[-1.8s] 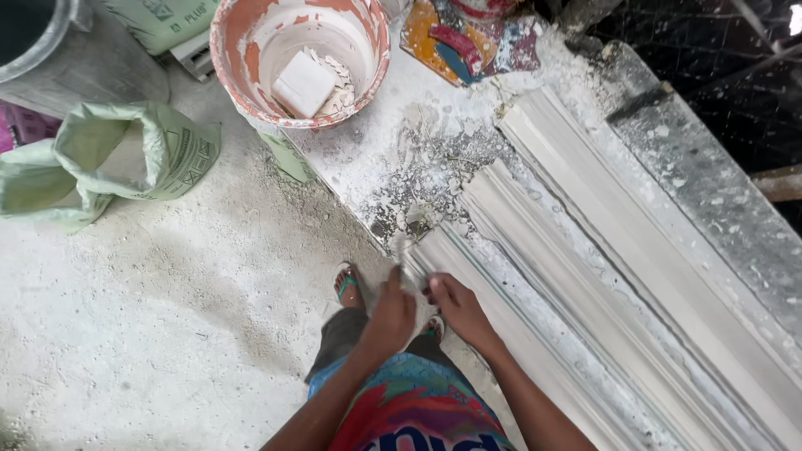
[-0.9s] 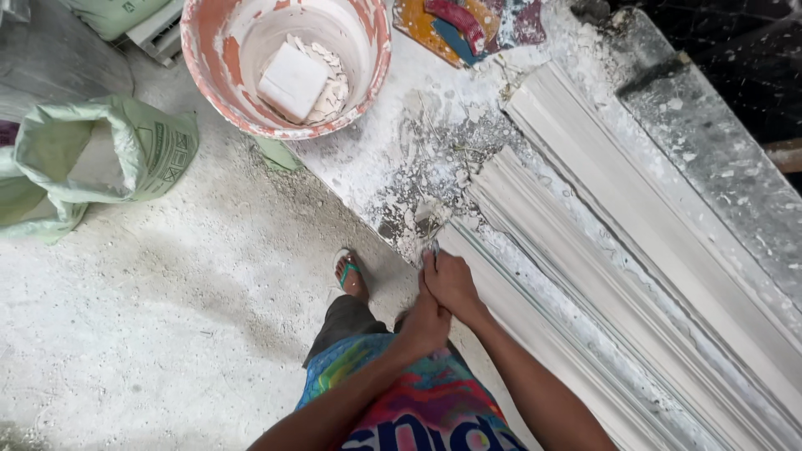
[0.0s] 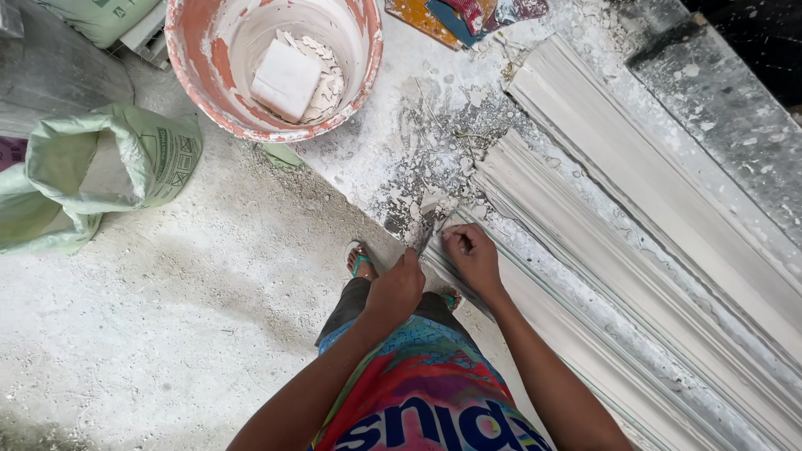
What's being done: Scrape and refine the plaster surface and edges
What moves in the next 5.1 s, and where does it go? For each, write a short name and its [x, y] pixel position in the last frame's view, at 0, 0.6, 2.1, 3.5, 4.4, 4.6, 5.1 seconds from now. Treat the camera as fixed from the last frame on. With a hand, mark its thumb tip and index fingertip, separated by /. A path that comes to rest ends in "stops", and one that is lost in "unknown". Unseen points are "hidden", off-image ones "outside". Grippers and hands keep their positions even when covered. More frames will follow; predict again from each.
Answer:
putty knife with purple handle: [422, 238] [403, 216] [452, 189] [449, 181] [471, 182] [482, 174] [465, 174]
left hand: [418, 273]/[408, 248] [402, 236]/[398, 232] [446, 204]/[439, 189] [450, 192]/[442, 202] [465, 201]/[457, 204] [487, 174]/[472, 183] [452, 195]/[459, 177]
right hand: [446, 233]/[451, 238] [447, 237]/[449, 242] [499, 148]/[492, 142] [483, 161]/[482, 170] [513, 157]/[513, 155] [509, 153]/[514, 158] [514, 152]/[513, 163]

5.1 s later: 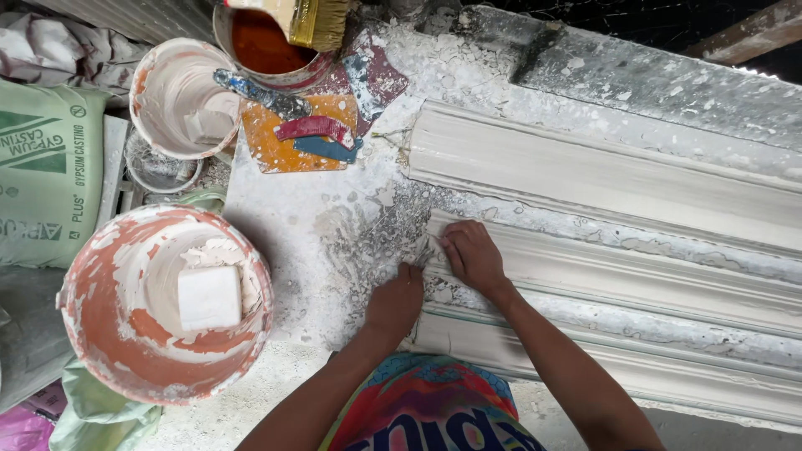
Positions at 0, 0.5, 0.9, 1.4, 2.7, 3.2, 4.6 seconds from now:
putty knife with purple handle: [415, 263] [420, 254] [415, 251] [412, 267] [401, 259] [402, 279] [575, 266]
left hand: [412, 291]/[410, 269] [424, 279]/[416, 271] [416, 260]/[410, 268] [416, 287]/[407, 272] [432, 242]/[420, 239] [438, 245]/[428, 248] [559, 279]/[562, 259]
right hand: [442, 239]/[448, 245] [444, 226]/[444, 230] [431, 240]/[446, 241] [438, 241]/[449, 249] [450, 237]/[459, 254] [448, 236]/[458, 253] [602, 280]/[584, 258]

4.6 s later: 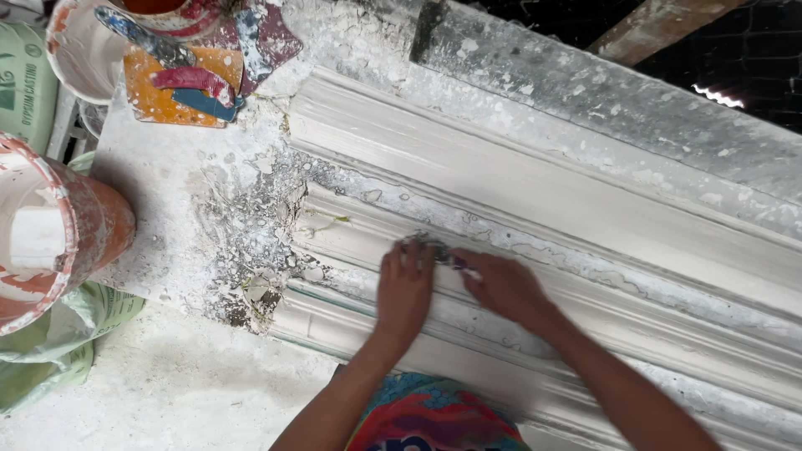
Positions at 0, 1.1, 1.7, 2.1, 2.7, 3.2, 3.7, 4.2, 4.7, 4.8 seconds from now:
putty knife with purple handle: [444, 256] [338, 218] [400, 240] [381, 222] [649, 306] [672, 313] outside outside outside outside
left hand: [425, 267]/[431, 247] [318, 226]/[324, 212] [381, 255]/[397, 233] [370, 229]/[394, 222] [636, 304]/[654, 303] [663, 312]/[684, 310] outside outside outside outside
right hand: [465, 273]/[457, 249] [360, 235]/[349, 215] [512, 327]/[515, 328] [580, 347]/[612, 333] [579, 350]/[611, 337] outside outside outside outside outside

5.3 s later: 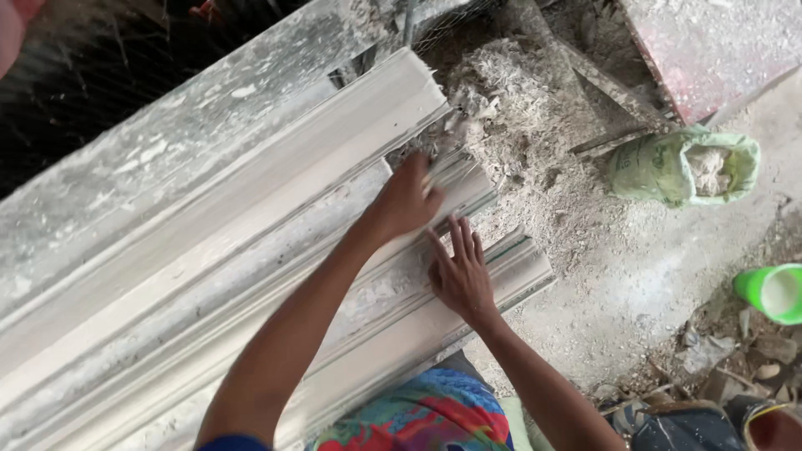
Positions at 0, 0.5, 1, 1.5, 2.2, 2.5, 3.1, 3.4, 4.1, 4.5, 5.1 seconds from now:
putty knife with purple handle: [432, 163] [304, 339] [273, 340] [426, 245] [431, 231] [466, 217] [422, 325] [310, 439] outside outside outside
left hand: [439, 193]/[433, 168] [295, 370]/[295, 334] [263, 377]/[274, 359] [424, 279]/[428, 258] [422, 272]/[428, 254] [464, 249]/[472, 236] [433, 353]/[409, 323] outside/[312, 449] outside outside outside
right hand: [434, 265]/[426, 228] [452, 268]/[458, 237] [442, 304]/[473, 257] [439, 313]/[464, 260] [479, 288]/[508, 220] [482, 283]/[508, 219] [486, 284]/[478, 254] [379, 359]/[378, 348] outside outside outside

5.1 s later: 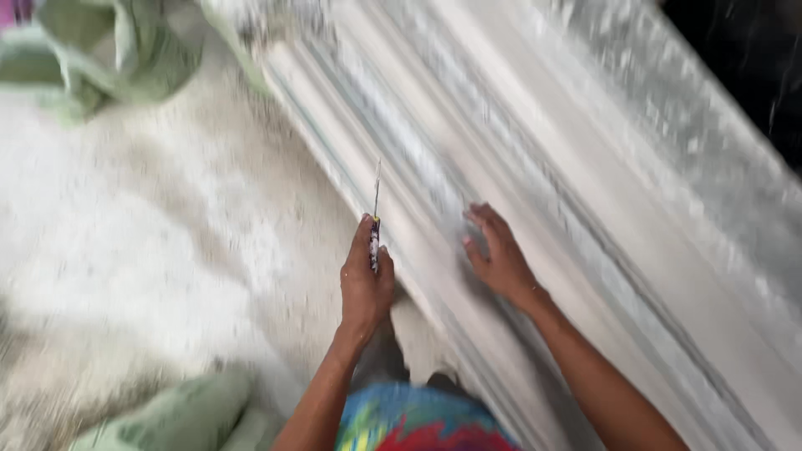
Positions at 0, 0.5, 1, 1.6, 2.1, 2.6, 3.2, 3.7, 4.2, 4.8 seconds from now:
putty knife with purple handle: [376, 219] [384, 62] [343, 12] [352, 69] [355, 24] [417, 117] [561, 296] outside outside outside
left hand: [381, 252]/[368, 219] [398, 100]/[386, 74] [352, 44]/[342, 24] [334, 93]/[344, 78] [328, 13]/[341, 24] [385, 113]/[398, 122] [533, 294]/[542, 299] outside outside outside
right hand: [465, 240]/[466, 214] [421, 114]/[413, 86] [420, 117]/[410, 89] [422, 114]/[414, 86] [432, 152]/[450, 131] [425, 231]/[451, 233] [488, 360]/[515, 365] outside outside outside

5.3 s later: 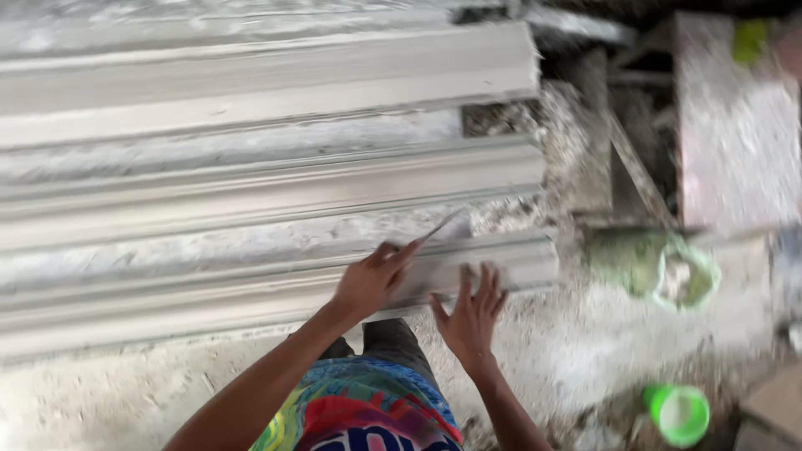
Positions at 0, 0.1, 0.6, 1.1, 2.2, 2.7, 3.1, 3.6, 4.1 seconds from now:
putty knife with purple handle: [421, 241] [342, 276] outside outside outside outside outside outside outside
left hand: [401, 265]/[420, 241] [335, 305]/[333, 276] outside outside outside outside outside outside outside
right hand: [428, 298]/[460, 267] [433, 295]/[448, 266] [225, 357]/[249, 351] outside outside outside outside outside outside

